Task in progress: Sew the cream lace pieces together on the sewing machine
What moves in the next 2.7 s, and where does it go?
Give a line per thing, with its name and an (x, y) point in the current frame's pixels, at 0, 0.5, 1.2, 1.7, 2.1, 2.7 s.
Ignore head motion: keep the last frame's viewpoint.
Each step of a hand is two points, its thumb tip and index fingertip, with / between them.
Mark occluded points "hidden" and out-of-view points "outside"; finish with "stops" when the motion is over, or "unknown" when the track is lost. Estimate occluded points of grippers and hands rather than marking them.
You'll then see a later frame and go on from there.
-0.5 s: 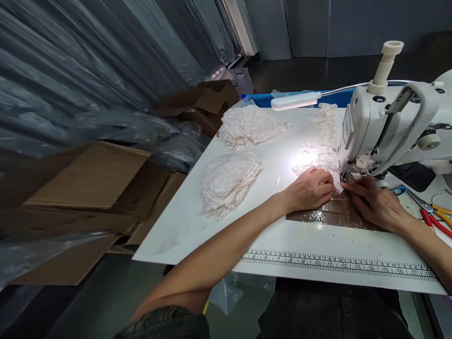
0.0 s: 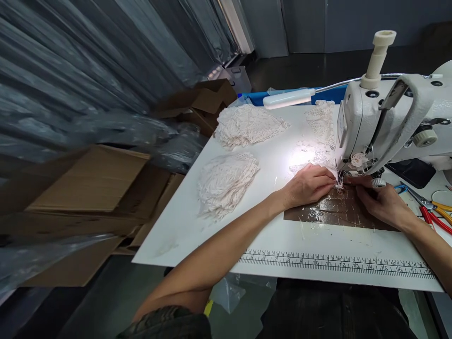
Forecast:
left hand: (334, 184)/(334, 187) (335, 186)/(333, 191) (331, 192)/(332, 194) stops
right hand: (357, 188)/(344, 182) (356, 190)/(345, 185) (350, 198)/(337, 190) (348, 198)/(336, 188) (349, 194)/(340, 183) (359, 182)/(358, 192)

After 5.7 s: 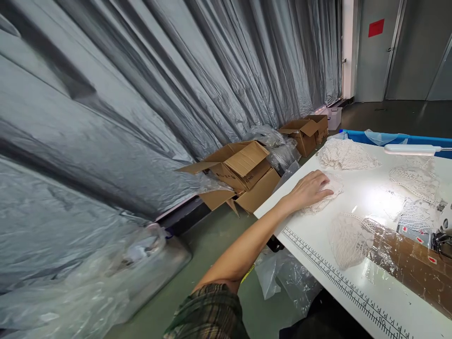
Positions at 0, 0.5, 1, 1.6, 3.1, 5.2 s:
cream lace piece: (355, 240) (355, 240) (382, 260) (408, 276) (411, 272) hidden
cream lace piece: hidden hidden hidden hidden (383, 241) (390, 251)
left hand: (334, 191)/(330, 186) (337, 182)/(334, 188) (366, 227)/(367, 228) (404, 242)/(397, 236) (360, 189)/(362, 192) (373, 224)/(356, 211)

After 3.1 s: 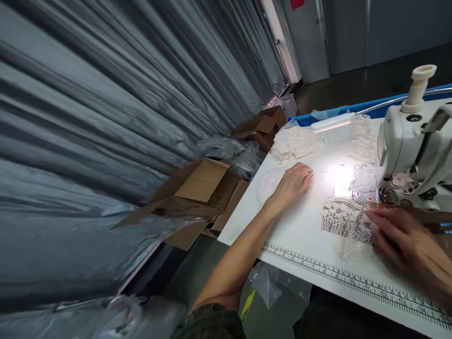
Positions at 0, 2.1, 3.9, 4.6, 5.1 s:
cream lace piece: (360, 234) hidden (406, 250) (402, 238) (403, 242)
cream lace piece: (335, 217) (349, 219) (335, 225) (335, 222) (335, 220)
left hand: (310, 174)/(314, 175) (329, 202)/(314, 196) (282, 175)/(305, 186) unknown

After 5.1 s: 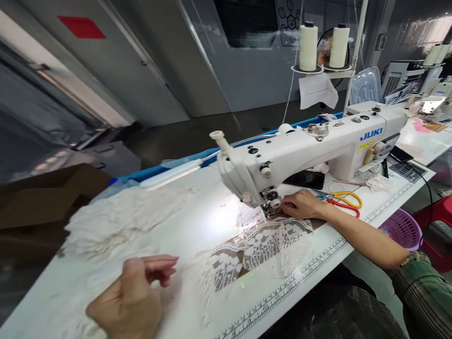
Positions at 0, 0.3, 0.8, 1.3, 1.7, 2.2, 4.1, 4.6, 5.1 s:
cream lace piece: (222, 268) (222, 271) (200, 286) (203, 283) (227, 266) (220, 270) (236, 265) (233, 270) (237, 269)
left hand: (142, 255)/(167, 266) (128, 261)/(168, 271) (78, 287)/(165, 275) (45, 297)/(149, 280) (211, 270)/(209, 280) (155, 259)/(175, 274) (213, 264)/(204, 280) (211, 260)/(212, 265) (217, 259)/(213, 265)
right hand: (282, 207)/(284, 210) (282, 206)/(288, 211) (268, 215)/(290, 214) unknown

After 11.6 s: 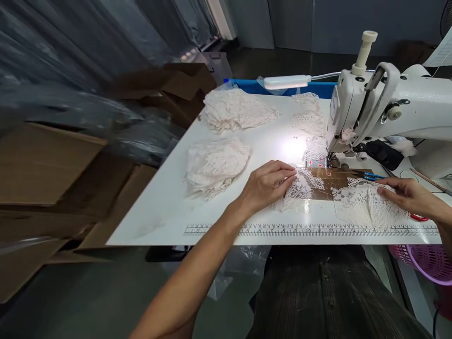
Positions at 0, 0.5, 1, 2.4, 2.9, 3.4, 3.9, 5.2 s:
cream lace piece: (367, 204) (365, 201) (375, 202) (366, 201) (368, 205) (363, 198) (372, 191) (407, 191)
cream lace piece: (297, 188) (285, 186) stops
left hand: (295, 176)/(298, 175) (343, 186)/(334, 188) (354, 215)/(348, 214) (350, 237)/(340, 206) (344, 232)/(335, 209) (320, 207)/(317, 211) (349, 216)/(350, 187) (343, 215)/(357, 193)
right hand: (374, 188)/(369, 188) (381, 184)/(370, 180) (396, 203)/(390, 204) unknown

